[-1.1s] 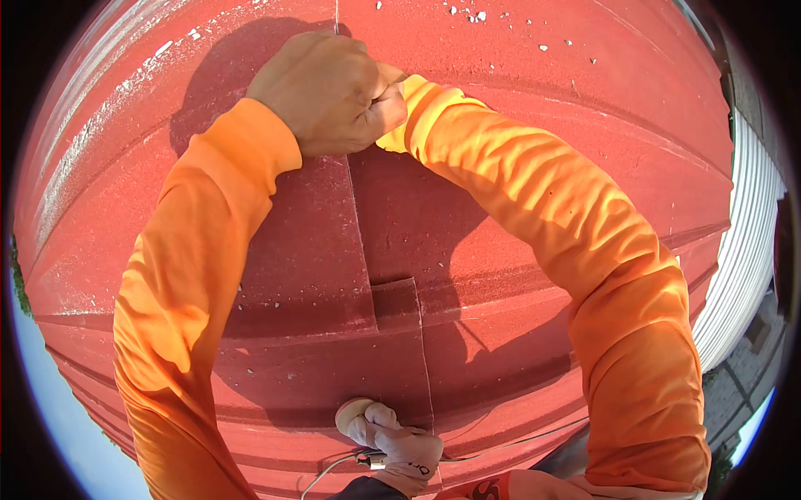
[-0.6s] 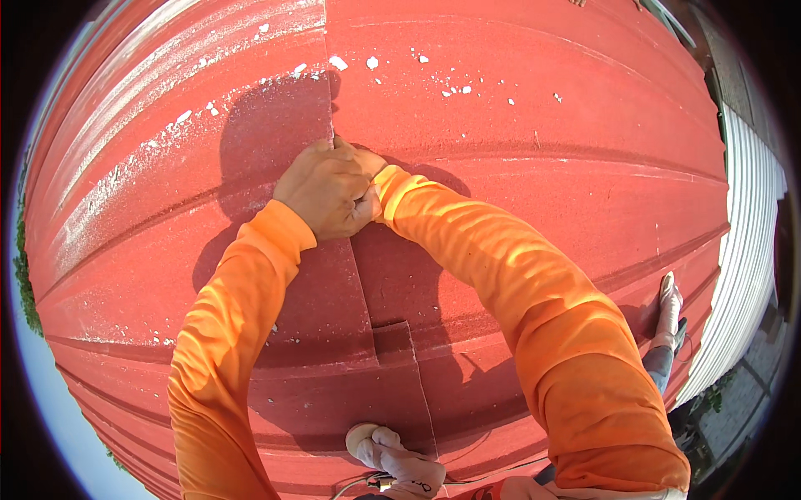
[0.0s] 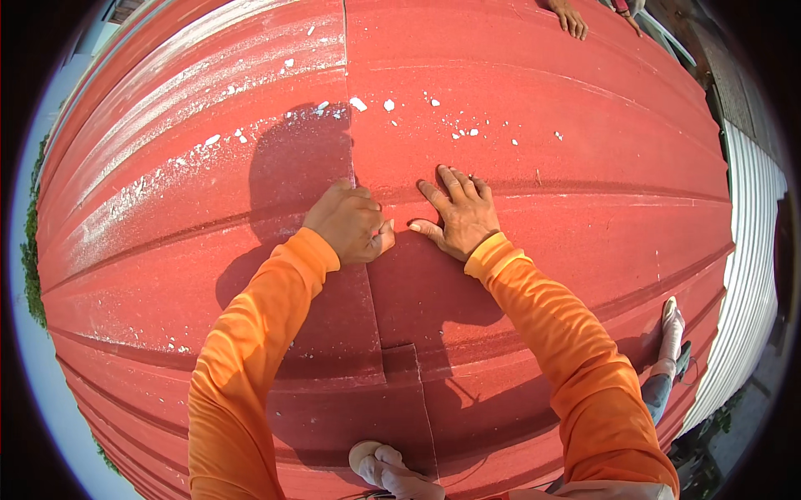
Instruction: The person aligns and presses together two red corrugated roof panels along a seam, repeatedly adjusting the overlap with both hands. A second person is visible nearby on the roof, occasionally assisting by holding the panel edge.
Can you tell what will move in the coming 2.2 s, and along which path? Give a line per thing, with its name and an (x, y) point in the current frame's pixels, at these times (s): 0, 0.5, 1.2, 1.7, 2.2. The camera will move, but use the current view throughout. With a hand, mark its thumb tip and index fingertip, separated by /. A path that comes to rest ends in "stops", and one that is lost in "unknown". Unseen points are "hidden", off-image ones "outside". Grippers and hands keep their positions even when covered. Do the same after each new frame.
red corrugated roof panel with white stains: (206, 206) (190, 206) (189, 207) (191, 204) (197, 203)
left hand: (384, 224)/(363, 233) (390, 222)/(373, 223) (389, 210)/(358, 214) (384, 211)/(355, 215) (380, 202)/(363, 208)

